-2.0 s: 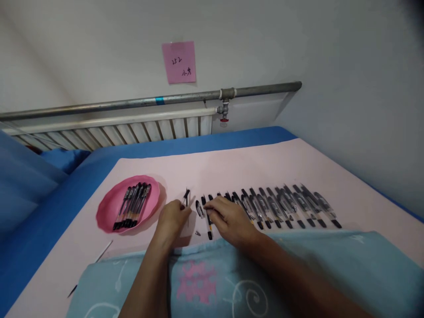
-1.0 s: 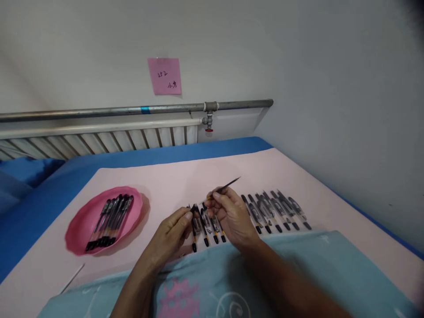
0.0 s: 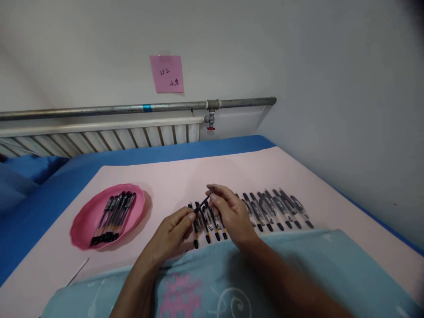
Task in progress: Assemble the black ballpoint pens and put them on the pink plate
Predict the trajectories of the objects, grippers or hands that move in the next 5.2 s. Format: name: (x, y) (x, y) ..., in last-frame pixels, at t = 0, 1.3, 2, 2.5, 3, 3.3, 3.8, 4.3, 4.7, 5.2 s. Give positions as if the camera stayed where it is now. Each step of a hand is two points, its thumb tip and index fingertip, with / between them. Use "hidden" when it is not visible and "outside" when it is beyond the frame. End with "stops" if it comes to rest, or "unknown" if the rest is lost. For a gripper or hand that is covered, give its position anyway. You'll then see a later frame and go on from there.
black pen barrel: (191, 213) (158, 203) (186, 216) (186, 219) (186, 225) (187, 222) stops
small silver pen tip: hidden hidden (193, 214) (193, 217) (194, 226) (193, 222) hidden hidden hidden hidden
left hand: (195, 214)/(196, 225) (168, 201)/(174, 194) (189, 219)/(195, 215) (190, 223)/(198, 221) (191, 228)/(193, 234) (191, 225)/(192, 233) (192, 225)/(192, 233) (193, 226)/(197, 234) (191, 227)/(195, 234) (190, 226)/(192, 233)
right hand: (215, 193)/(212, 182) (188, 253)/(185, 257) (199, 214)/(197, 211) (200, 218)/(195, 217) (197, 221)/(198, 221) (198, 212)/(197, 218) (195, 217)/(195, 219) (194, 218)/(202, 230) (196, 222)/(196, 225) (195, 218)/(200, 228)

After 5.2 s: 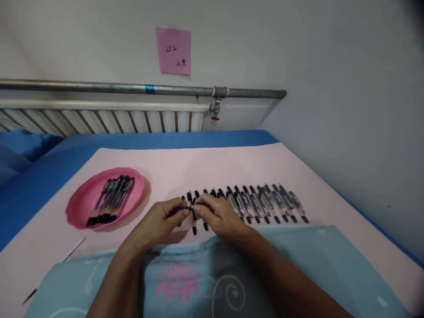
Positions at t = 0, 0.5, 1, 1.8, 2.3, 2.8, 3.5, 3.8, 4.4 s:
black pen barrel: (188, 208) (188, 204) (178, 203) (194, 200) (190, 198) (103, 181) (101, 199) stops
clear pen cap with black clip: hidden hidden hidden (207, 189) (199, 195) hidden hidden hidden hidden
black pen barrel: (192, 216) (192, 216) (192, 216) (192, 216) (192, 216) (192, 216) (192, 216) (188, 214) (187, 194)
left hand: (191, 213)/(192, 220) (191, 207)/(191, 211) (181, 207)/(175, 208) (194, 202)/(193, 213) (195, 202)/(198, 202) (106, 186)/(105, 179) (190, 200)/(187, 199) (187, 205)/(184, 204) (191, 201)/(186, 198)
right hand: (196, 206)/(200, 215) (200, 197)/(204, 209) (202, 197)/(202, 202) (215, 183)/(212, 184) (201, 196)/(196, 197) (198, 204)/(191, 201) (209, 193)/(203, 192) stops

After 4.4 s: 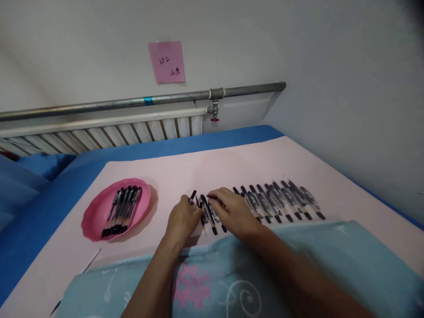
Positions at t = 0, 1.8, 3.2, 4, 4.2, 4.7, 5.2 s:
black pen barrel: (191, 200) (190, 190) (208, 204) (186, 195) (187, 197) (195, 205) (197, 209)
thin black ink refill: (200, 214) (207, 201) (232, 181) (192, 186) (194, 187) hidden hidden
small silver pen tip: hidden hidden hidden hidden hidden (208, 195) (206, 204)
left hand: (198, 206)/(193, 203) (196, 190)/(199, 195) (210, 205)/(209, 218) (189, 195)/(195, 196) (190, 196)/(197, 197) (199, 206)/(204, 208) (202, 213)/(208, 214)
right hand: (212, 199)/(206, 198) (207, 204)/(208, 209) (225, 186)/(225, 189) (207, 216)/(206, 219) (206, 221)/(208, 224) (212, 196)/(207, 195) (212, 204)/(206, 202)

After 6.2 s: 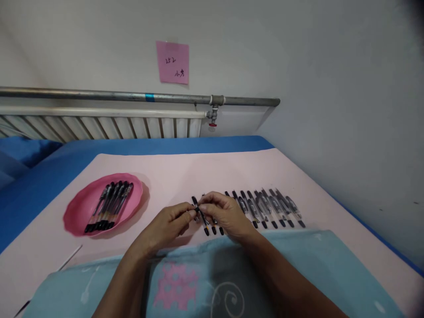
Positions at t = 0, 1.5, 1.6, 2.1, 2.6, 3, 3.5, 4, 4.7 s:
black pen barrel: (192, 208) (192, 210) (193, 210) (193, 211) (180, 203) (181, 202) (184, 201) (183, 204) (105, 191)
small silver pen tip: (199, 207) hidden hidden hidden (186, 198) (187, 198) (190, 197) hidden hidden
clear pen cap with black clip: (193, 212) (193, 212) (193, 212) (193, 212) (193, 212) (183, 217) (207, 191) (191, 200) hidden
left hand: (195, 212)/(198, 220) (195, 212)/(188, 225) (195, 213)/(189, 226) (195, 214)/(189, 226) (181, 202)/(180, 212) (181, 203)/(181, 210) (184, 202)/(184, 214) (188, 204)/(191, 208) (112, 191)/(112, 191)
right hand: (201, 205)/(200, 203) (200, 207)/(201, 212) (200, 206)/(204, 215) (201, 207)/(204, 215) (197, 206)/(197, 210) (190, 220)/(186, 217) (206, 191)/(207, 186) (198, 198)/(194, 194) (195, 208)/(188, 207)

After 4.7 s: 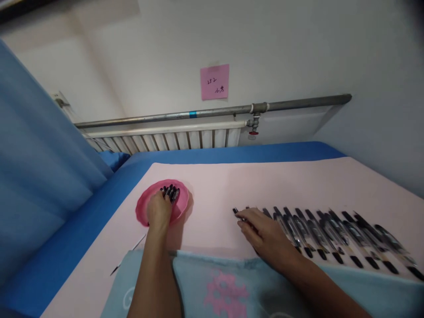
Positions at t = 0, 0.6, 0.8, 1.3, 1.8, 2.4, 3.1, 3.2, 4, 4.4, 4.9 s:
black pen barrel: (162, 193) (162, 193) (160, 194) (155, 206) stops
black pen barrel: (241, 220) (241, 220) (241, 220) (241, 220) (241, 220) (241, 220) (241, 220) (241, 220) (261, 219) (271, 215) (260, 231)
thin black ink refill: hidden (250, 230) (250, 230) hidden hidden hidden hidden hidden (264, 230) (240, 224) (230, 192)
light blue patterned blanket: (262, 292) (262, 292) (262, 292) (262, 292) (262, 292) outside (315, 317) stops
left hand: (167, 194)/(166, 194) (168, 193)/(166, 192) (171, 199)/(171, 197) (242, 227)/(244, 226) (243, 230)/(238, 232) (240, 217)/(235, 216) (243, 207)/(236, 212) (245, 213)/(237, 220) (260, 211)/(256, 218) (242, 231)/(239, 236) (231, 194)/(227, 197)
right hand: (243, 221)/(235, 219) (252, 216)/(244, 215) (260, 219)/(252, 217) (301, 290)/(288, 279) (298, 300)/(304, 309) outside (421, 264)/(386, 240) (358, 220)/(336, 207) (277, 222)/(273, 221) (285, 217)/(280, 215) (276, 230)/(268, 229)

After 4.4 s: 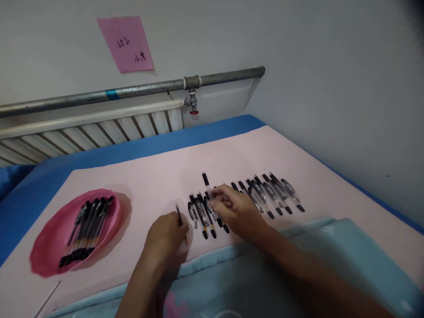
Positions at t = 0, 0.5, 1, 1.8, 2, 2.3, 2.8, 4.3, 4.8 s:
black pen barrel: (211, 196) (203, 215) (196, 217) (197, 219) (197, 218) (197, 218) (207, 202) (200, 213) (200, 211)
thin black ink refill: (180, 218) (154, 193) (156, 193) (155, 191) (164, 195) (174, 203) (193, 188) hidden hidden
small silver pen tip: (196, 226) (196, 226) (196, 226) (196, 226) (196, 226) (196, 226) (194, 226) (185, 195) (176, 194)
left hand: (184, 224)/(183, 229) (158, 193)/(157, 197) (163, 192)/(160, 195) (161, 192)/(160, 195) (172, 197)/(173, 199) (168, 194)/(173, 195) (194, 218)/(189, 223) (184, 195)/(186, 196) (178, 193)/(178, 195)
right hand: (213, 201)/(210, 200) (206, 218)/(199, 219) (204, 225)/(198, 227) (206, 227)/(199, 227) (205, 226)/(198, 226) (204, 224)/(198, 223) (214, 210)/(206, 206) (207, 220)/(200, 218) (204, 220)/(203, 215)

